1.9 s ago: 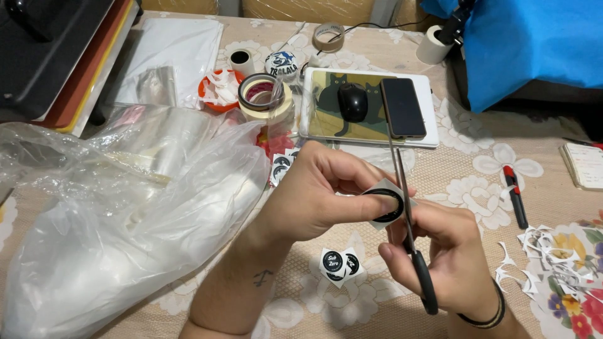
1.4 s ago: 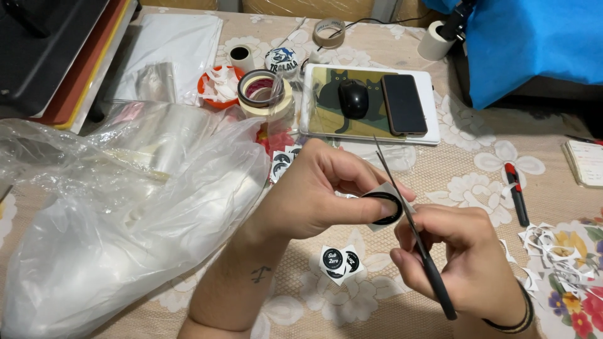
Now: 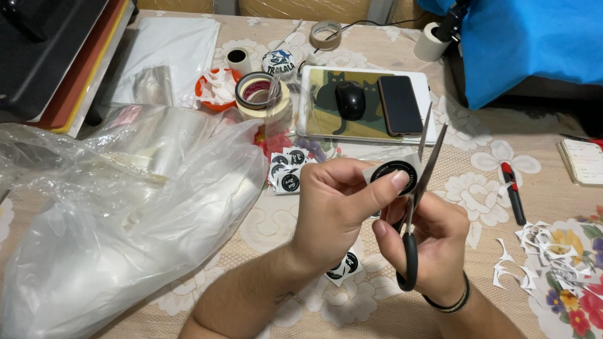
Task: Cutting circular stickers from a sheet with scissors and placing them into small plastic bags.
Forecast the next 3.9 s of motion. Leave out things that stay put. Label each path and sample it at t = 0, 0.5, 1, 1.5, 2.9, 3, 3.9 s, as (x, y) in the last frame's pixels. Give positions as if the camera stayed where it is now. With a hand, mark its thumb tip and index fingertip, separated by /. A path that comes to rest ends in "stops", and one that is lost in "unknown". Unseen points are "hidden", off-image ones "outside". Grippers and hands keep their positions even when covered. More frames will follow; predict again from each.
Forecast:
left hand: (403, 176)/(402, 188) (404, 177)/(400, 196) (396, 180)/(399, 165) (400, 185)/(399, 177) (405, 183)/(408, 178) (407, 184)/(410, 175) (403, 184)/(404, 180)

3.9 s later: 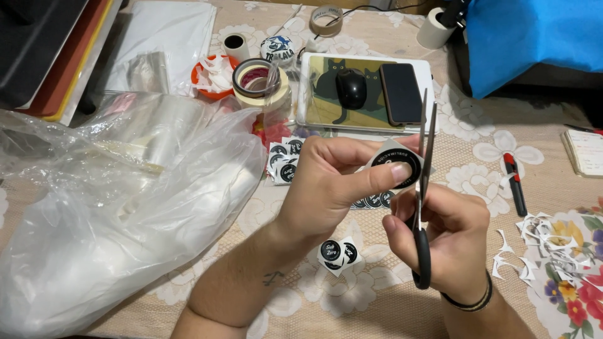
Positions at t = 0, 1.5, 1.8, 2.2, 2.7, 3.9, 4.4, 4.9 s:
black-handled scissors: (420, 193) (425, 204) (433, 202) (480, 187) (480, 185) (418, 192) (417, 192) (435, 186)
round black sticker: (396, 168) (391, 180) (394, 182) (400, 185) (423, 182) (398, 169) (397, 168) (395, 164)
left hand: (407, 173)/(407, 169) (405, 188)/(404, 181) (407, 190)/(410, 177) (414, 195)/(418, 179) (433, 194)/(432, 192) (410, 171)/(393, 192) (409, 169)/(398, 187) (406, 173)/(408, 156)
right hand: (385, 215)/(403, 223) (397, 229)/(415, 236) (405, 227)/(423, 235) (422, 212)/(439, 210) (428, 198)/(433, 204) (382, 212)/(399, 221) (380, 212)/(398, 220) (393, 211)/(411, 214)

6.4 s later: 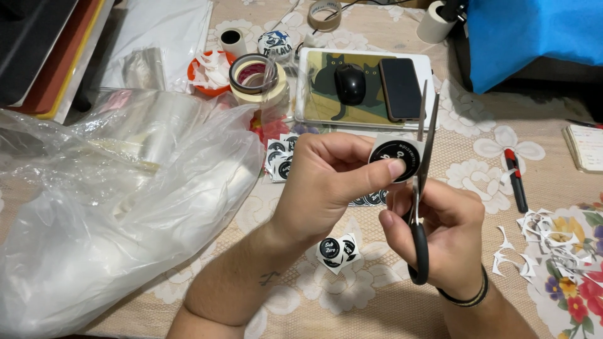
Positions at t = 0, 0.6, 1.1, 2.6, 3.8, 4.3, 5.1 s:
round black sticker: (395, 160) (402, 156) (407, 167) (393, 166) (385, 152) (389, 155) (391, 162)
left hand: (403, 165)/(398, 175) (404, 162)/(409, 162) (409, 171)/(413, 171) (395, 172)/(391, 168) (394, 156)/(395, 154) (400, 157)/(397, 171) (400, 163)/(400, 169)
right hand: (381, 211)/(402, 219) (382, 207)/(399, 216) (385, 211)/(401, 215) (387, 219)/(407, 227) (373, 215)/(388, 219) (372, 213)/(391, 221) (378, 212)/(396, 220)

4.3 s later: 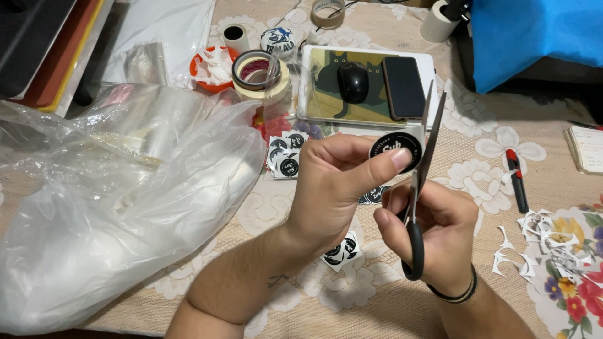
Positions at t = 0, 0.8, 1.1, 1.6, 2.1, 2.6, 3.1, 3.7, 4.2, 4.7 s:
black-handled scissors: (417, 181) (421, 183) (426, 187) (426, 192) (430, 192) (418, 180) (415, 176) (417, 177) (418, 176) (424, 182)
round black sticker: (396, 153) (398, 159) (403, 165) (397, 167) (401, 165) (397, 150) (395, 149) (395, 151) (395, 151) (400, 161)
left hand: (406, 154)/(403, 168) (407, 161)/(406, 167) (415, 171)/(408, 181) (408, 174)/(390, 180) (409, 176)/(411, 161) (406, 151)/(405, 160) (406, 149)/(400, 167) (407, 151)/(403, 169) (404, 152)/(394, 166) (410, 164)/(405, 165)
right hand: (376, 210)/(395, 219) (382, 210)/(400, 218) (388, 211)/(407, 218) (391, 217)/(408, 224) (395, 219)/(411, 225) (380, 205)/(395, 210) (379, 198)/(394, 208) (380, 203)/(396, 208) (383, 202)/(398, 208) (387, 209)/(405, 213)

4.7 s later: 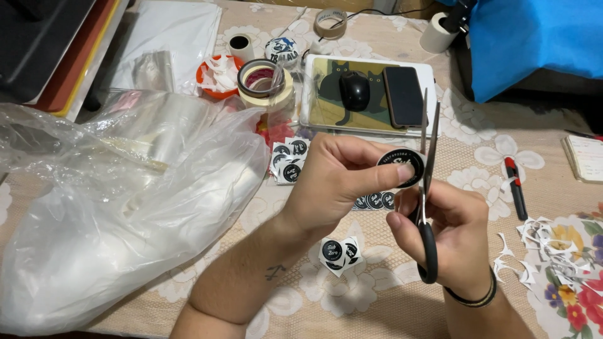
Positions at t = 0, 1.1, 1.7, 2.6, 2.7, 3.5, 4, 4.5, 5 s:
black-handled scissors: (424, 188) (414, 184) (422, 195) (425, 191) (424, 192) (485, 179) (522, 165) (544, 209) (437, 227)
round black sticker: (400, 168) (389, 175) (395, 173) (400, 171) (399, 170) (393, 168) (407, 193) (418, 210) (400, 155)
left hand: (410, 171)/(405, 172) (401, 182)/(399, 174) (404, 183)/(408, 174) (406, 173)/(408, 165) (406, 173)/(407, 166) (403, 169)/(403, 164) (414, 198)/(412, 197) (422, 219)/(427, 201) (395, 156)/(402, 153)
right hand: (388, 214)/(405, 218) (387, 221)/(404, 229) (393, 220)/(408, 228) (392, 216)/(409, 220) (392, 217)/(408, 221) (420, 201)/(437, 206) (461, 179)/(481, 177) (510, 224)/(533, 207) (429, 254)/(448, 234)

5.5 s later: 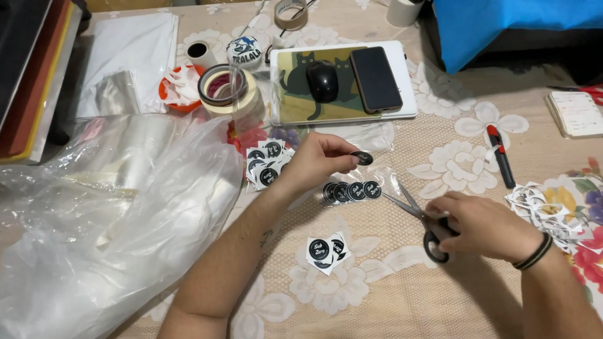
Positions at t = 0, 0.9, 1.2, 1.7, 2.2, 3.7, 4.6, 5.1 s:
round black sticker: (362, 158) (383, 130) (370, 148) (374, 151) (394, 185) (448, 223) (414, 180) (398, 162)
small clear plastic bag of stickers: (356, 174) (356, 174) (352, 171) (340, 170) (368, 185) (381, 185) (372, 212) (457, 138)
left hand: (359, 162)/(364, 155) (343, 139)/(333, 131) (339, 146)/(342, 131) (357, 150)/(357, 106) (354, 157)/(361, 141) (400, 222)/(351, 214) (396, 229)/(350, 198) (359, 203)/(375, 164)
right hand: (437, 243)/(425, 207) (379, 127)/(390, 120) (367, 145)/(373, 141) (375, 155)/(378, 147) (405, 193)/(410, 188) (467, 221)/(456, 204) (408, 213)/(408, 180) (491, 147)/(503, 154)

